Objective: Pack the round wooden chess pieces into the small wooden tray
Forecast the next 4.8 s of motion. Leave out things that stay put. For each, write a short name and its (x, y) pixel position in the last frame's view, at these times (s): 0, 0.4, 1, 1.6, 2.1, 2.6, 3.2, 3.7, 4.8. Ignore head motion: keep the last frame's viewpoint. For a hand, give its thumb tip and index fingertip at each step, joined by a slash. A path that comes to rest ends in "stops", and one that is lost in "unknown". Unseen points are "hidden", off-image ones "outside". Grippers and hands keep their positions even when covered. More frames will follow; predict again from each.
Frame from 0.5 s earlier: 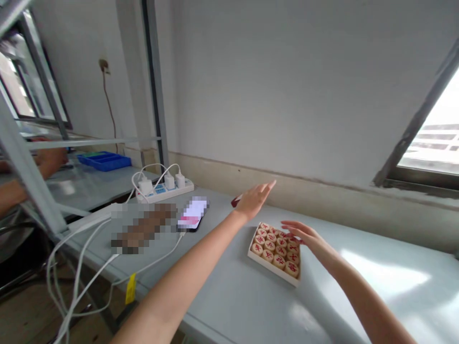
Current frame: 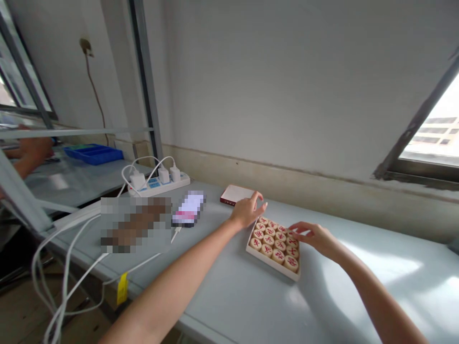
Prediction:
round wooden chess piece: (293, 236) (293, 236) (293, 237) (295, 240) (313, 238) hidden hidden hidden hidden
round wooden chess piece: (293, 244) (293, 244) (293, 244) (293, 244) (293, 244) (292, 245) (315, 242) hidden hidden
left hand: (266, 205)/(262, 201) (264, 214)/(262, 220) (263, 218)/(263, 223) (261, 217)/(262, 220) (260, 222)/(262, 221) (260, 218)/(261, 209) (262, 211)/(261, 214) (264, 218)/(255, 226) (265, 219)/(256, 224)
right hand: (292, 233)/(290, 230) (292, 234)/(292, 231) (293, 237)/(296, 234) (295, 242)/(297, 236) (312, 233)/(317, 232) (292, 249)/(290, 243) (311, 239)/(313, 235) (296, 260)/(294, 253) (295, 276)/(293, 268)

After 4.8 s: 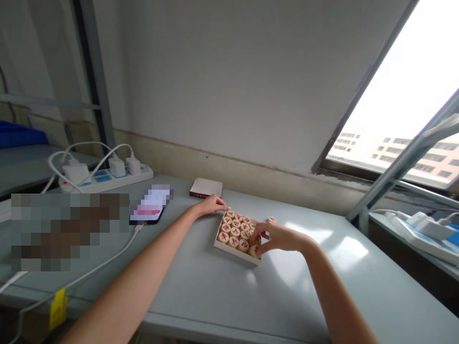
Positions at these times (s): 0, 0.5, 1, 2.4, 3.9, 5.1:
round wooden chess piece: (255, 250) (278, 244) hidden hidden hidden hidden
left hand: (233, 209)/(224, 215) (233, 209)/(224, 215) (233, 210)/(224, 215) (232, 209)/(224, 215) (221, 201)/(229, 192) (212, 190)/(198, 192)
right hand: (256, 255)/(255, 249) (279, 244)/(288, 242) (248, 223)/(242, 215) (265, 221)/(262, 208) (249, 242)/(242, 233) (249, 252)/(238, 241)

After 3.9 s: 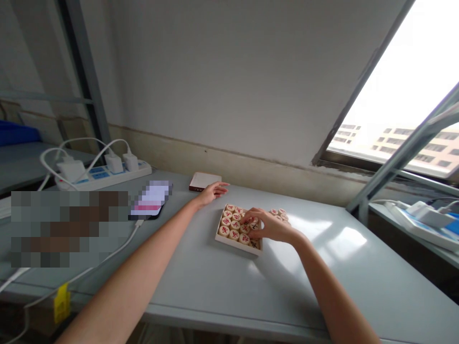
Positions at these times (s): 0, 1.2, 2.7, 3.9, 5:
left hand: (221, 194)/(229, 186) (211, 184)/(197, 186) (214, 185)/(200, 187) (212, 184)/(197, 186) (229, 190)/(233, 181)
right hand: (250, 234)/(242, 226) (250, 244)/(238, 233) (243, 218)/(235, 208) (249, 219)/(241, 211) (268, 216)/(264, 213)

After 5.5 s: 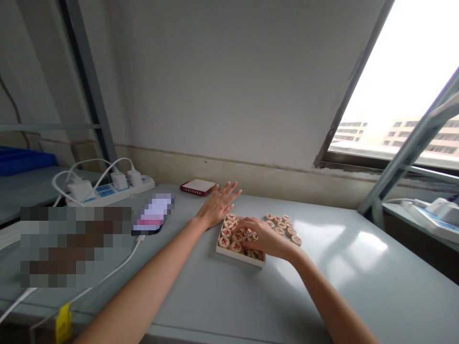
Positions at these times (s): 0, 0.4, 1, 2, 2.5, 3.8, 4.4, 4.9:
printed chess box lid: (199, 186) (199, 186) (198, 187) (192, 202) stops
round wooden chess piece: (247, 236) (273, 225) (275, 228) hidden hidden hidden hidden hidden
left hand: (231, 205)/(241, 191) (231, 202)/(234, 198) (215, 200)/(217, 190) (229, 201)/(231, 203) (232, 205)/(233, 208) stops
right hand: (244, 245)/(232, 233) (265, 230)/(264, 224) (272, 235)/(266, 222) (272, 239)/(269, 233) (269, 244)/(266, 236) (263, 245)/(261, 239) (265, 222)/(260, 214) (269, 221)/(263, 214)

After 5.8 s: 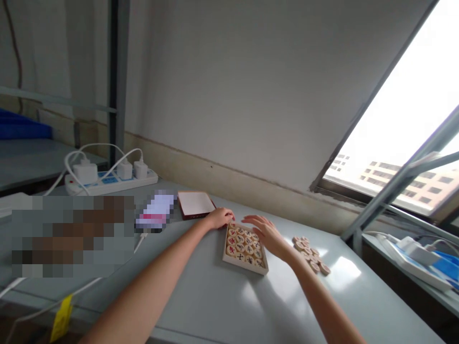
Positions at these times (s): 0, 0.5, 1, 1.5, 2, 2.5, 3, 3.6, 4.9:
round wooden chess piece: hidden (243, 230) (262, 226) hidden hidden hidden hidden hidden hidden
round wooden chess piece: hidden hidden hidden hidden (251, 233) (291, 245) (291, 245) hidden hidden
round wooden chess piece: hidden hidden hidden hidden hidden (228, 241) (246, 236) hidden hidden
round wooden chess piece: hidden hidden hidden hidden hidden (229, 250) (229, 250) (229, 250) (249, 240)
right hand: (254, 227)/(243, 222) (238, 230)/(238, 227) (255, 228)/(253, 224) (251, 236)/(245, 224) (240, 235)/(237, 227) (285, 240)/(278, 233) (243, 243)/(242, 232) (285, 240)/(281, 223) (247, 248)/(247, 239)

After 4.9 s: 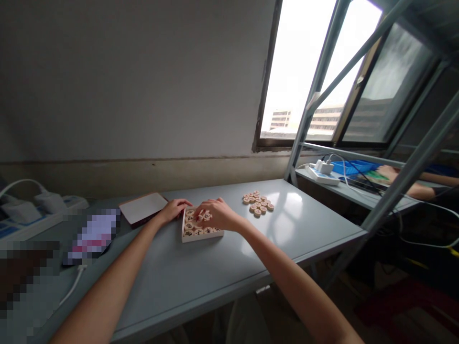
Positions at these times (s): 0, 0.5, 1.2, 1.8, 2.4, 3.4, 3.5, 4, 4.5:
round wooden chess piece: (205, 216) (252, 202) hidden hidden hidden hidden hidden hidden hidden
right hand: (198, 224)/(198, 217) (248, 204)/(249, 202) (232, 204)/(229, 202) (213, 210)/(213, 206) (218, 201)/(216, 197) (239, 199)/(236, 197) (240, 198)/(236, 193) (217, 207)/(215, 206) (215, 212)/(216, 210)

